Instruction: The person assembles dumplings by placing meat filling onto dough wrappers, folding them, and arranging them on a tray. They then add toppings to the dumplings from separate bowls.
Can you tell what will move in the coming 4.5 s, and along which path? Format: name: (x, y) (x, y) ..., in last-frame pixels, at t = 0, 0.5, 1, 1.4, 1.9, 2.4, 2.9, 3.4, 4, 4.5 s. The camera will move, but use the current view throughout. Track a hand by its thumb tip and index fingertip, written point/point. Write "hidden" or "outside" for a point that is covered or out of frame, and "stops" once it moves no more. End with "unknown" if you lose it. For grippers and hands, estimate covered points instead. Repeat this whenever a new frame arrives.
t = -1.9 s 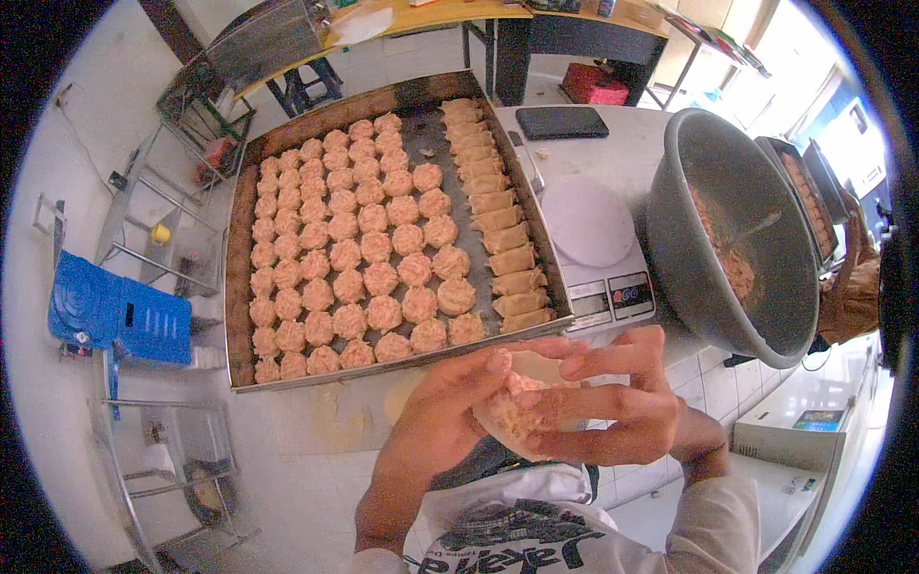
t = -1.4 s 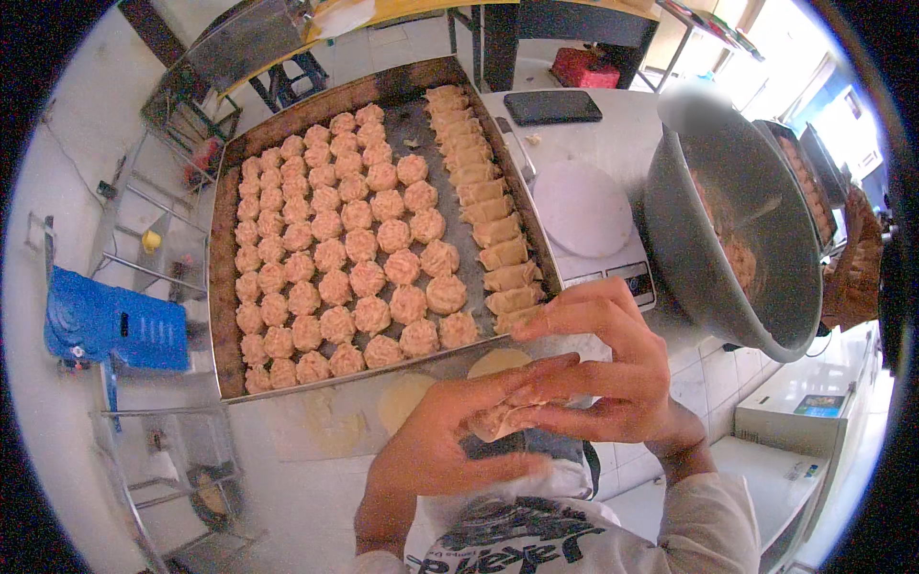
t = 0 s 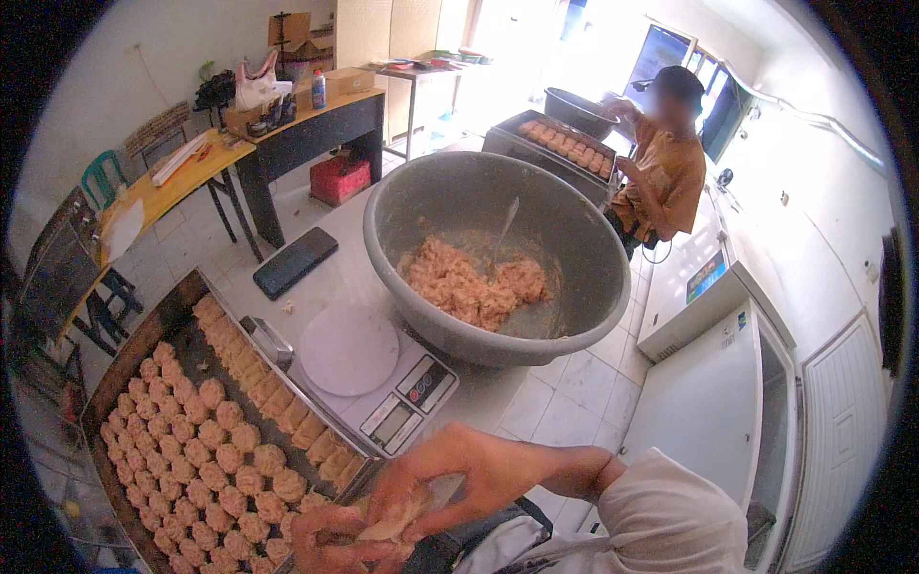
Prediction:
folded dumpling: (392, 522) (402, 536) (404, 544) (419, 550) (383, 541) (415, 531) (387, 530) (208, 416) (192, 319) (192, 323)
left hand: (394, 537)/(367, 524) (379, 551)/(365, 531) (415, 547)/(392, 535) (397, 542)/(377, 521) (380, 544)/(369, 519) (419, 541)/(407, 530) (400, 539)/(347, 504) outside outside outside
right hand: (415, 533)/(388, 513) (419, 551)/(403, 532) (438, 552)/(404, 553) (448, 572)/(403, 550) (428, 540)/(418, 528) (442, 537)/(422, 526) (417, 529)/(387, 516) (225, 398)/(228, 387) (196, 310)/(200, 291) (194, 450)/(189, 383)

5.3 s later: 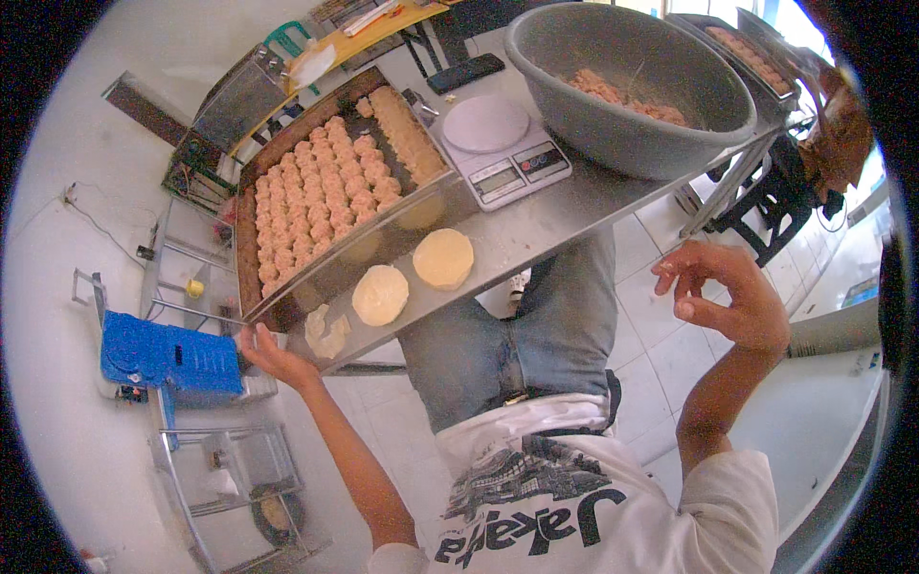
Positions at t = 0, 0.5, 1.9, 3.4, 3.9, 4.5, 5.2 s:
left hand: (258, 326)/(244, 326) (261, 338)/(248, 334) (237, 380)/(234, 340) (386, 218)/(408, 209) (329, 100)/(374, 105) outside (678, 43)/(674, 69)
right hand: (677, 315)/(664, 274) (671, 310)/(662, 281) (475, 214)/(474, 211) (380, 141)/(395, 112) (179, 68)/(211, 57) unknown

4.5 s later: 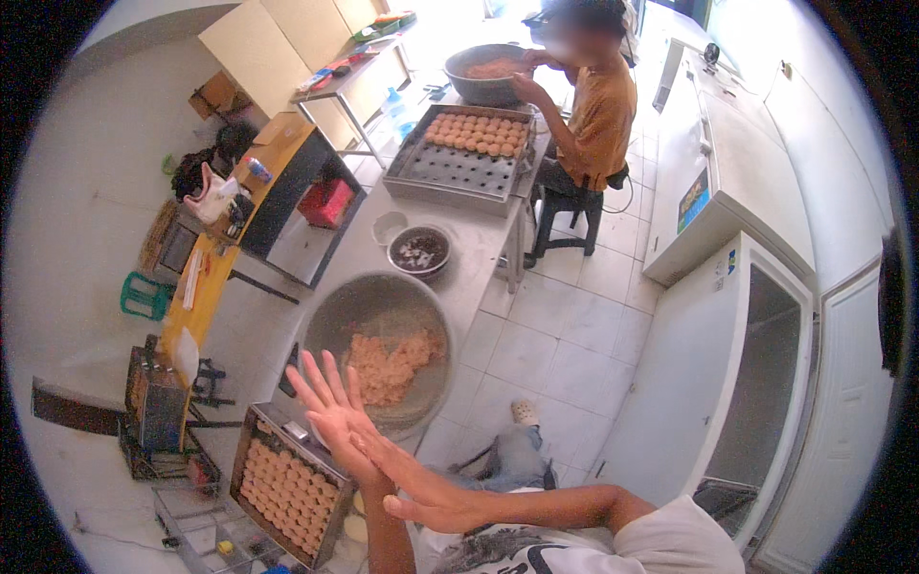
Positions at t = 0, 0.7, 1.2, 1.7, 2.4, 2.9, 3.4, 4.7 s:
steel bowl of dark chopped topping: (419, 251) (419, 251) (419, 251) (419, 251) (431, 264) (445, 209) outside outside
left hand: (305, 418)/(297, 372) (382, 360)/(396, 337) (219, 425)/(221, 401) (271, 331)/(253, 316) (361, 381)/(334, 376) (466, 516)/(445, 518) outside outside
right hand: (381, 500)/(354, 429) (368, 371)/(368, 322) (265, 444)/(263, 421) (277, 333)/(272, 342) (450, 267)/(459, 280) (472, 214)/(475, 216) (462, 551)/(462, 541) outside

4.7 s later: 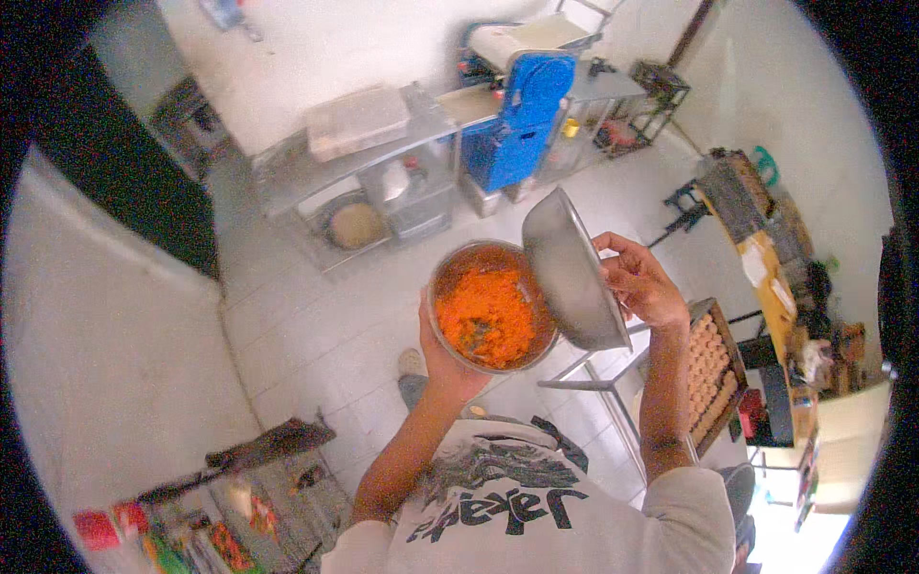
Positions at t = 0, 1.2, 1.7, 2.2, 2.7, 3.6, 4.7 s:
steel bowl of dark chopped topping: (574, 270) (601, 310) (656, 337) (635, 292) (571, 271) (586, 248) (646, 315)
left hand: (427, 295)/(479, 271) (578, 260)/(607, 274) (644, 294)/(662, 307) (628, 265)/(630, 266) (546, 260)/(560, 254) (566, 239)/(569, 229) (623, 280)/(637, 282)
right hand: (603, 272)/(590, 254) (598, 314)/(601, 302) (670, 344)/(666, 341) (676, 371)/(675, 369) (640, 366)/(639, 364) (649, 359)/(650, 354) (673, 327)/(671, 316)

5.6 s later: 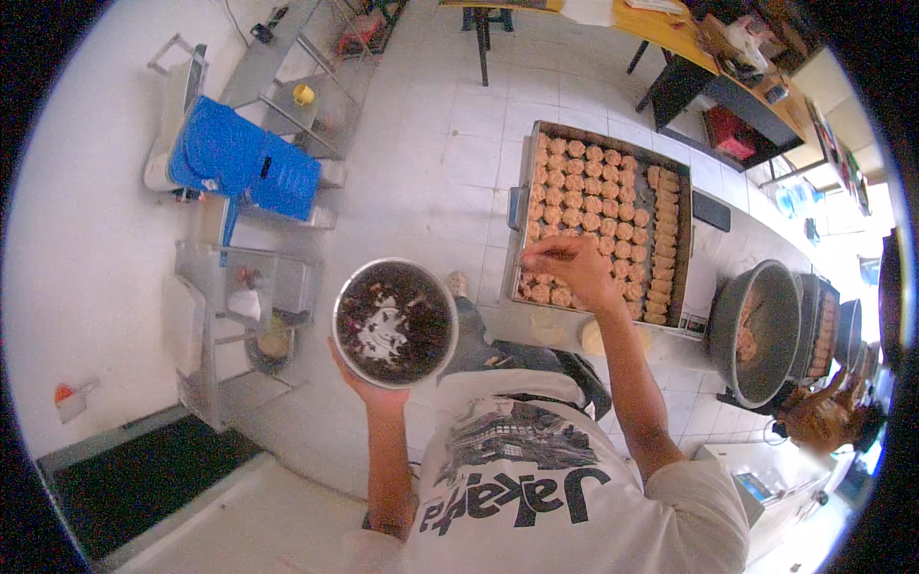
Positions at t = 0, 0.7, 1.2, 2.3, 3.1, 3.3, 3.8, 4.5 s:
steel bowl of dark chopped topping: (395, 323) (354, 357) (355, 350) (432, 319) (428, 325) (404, 329) (393, 332) (378, 337)
left hand: (331, 341)/(356, 302) (305, 386)/(319, 345) (307, 381)/(315, 341) (360, 336)/(391, 299) (358, 333)/(388, 296) (339, 337)/(366, 298) unknown
right hand: (530, 263)/(527, 260) (565, 249)/(567, 244) (581, 254)/(585, 252) (520, 290)/(521, 274) (533, 292)/(529, 283) (596, 259)/(596, 255) (611, 265)/(613, 258) (608, 287)/(609, 284)

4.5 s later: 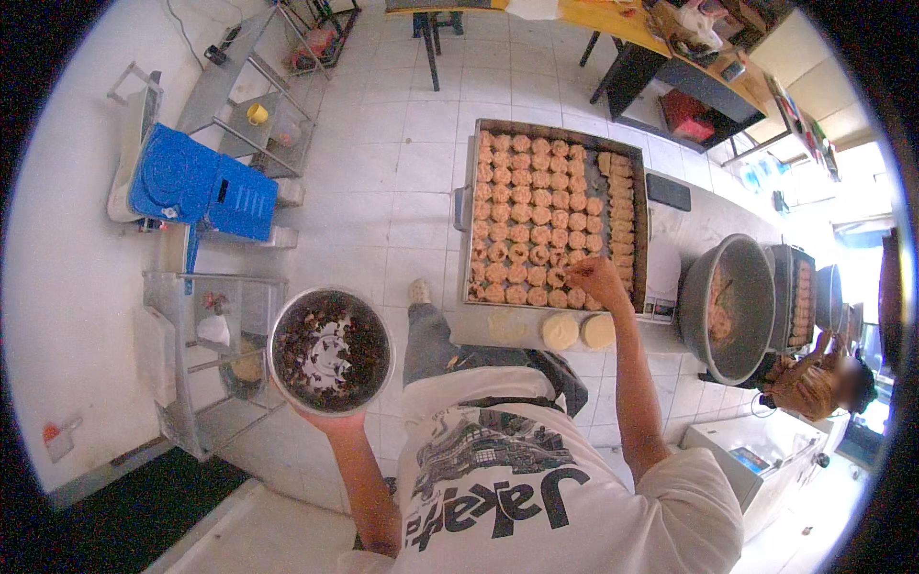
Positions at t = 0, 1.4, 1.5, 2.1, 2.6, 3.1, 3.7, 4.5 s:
steel bowl of dark chopped topping: (330, 352) (323, 348) (323, 351) (318, 358) (335, 347) (392, 334) (381, 336) (348, 339)
left hand: (272, 372)/(290, 326) (267, 380)/(288, 325) (267, 379)/(289, 325) (264, 378)/(286, 330) (275, 372)/(300, 321) (319, 348)/(352, 313) (312, 354)/(342, 315) (290, 356)/(309, 319)
right hand: (567, 280)/(568, 277) (562, 292)/(568, 289) (567, 292)/(575, 291) (560, 291)/(566, 292) (524, 280)/(530, 273) (410, 344)/(398, 330) (399, 347)/(392, 340) (520, 294)/(519, 289)

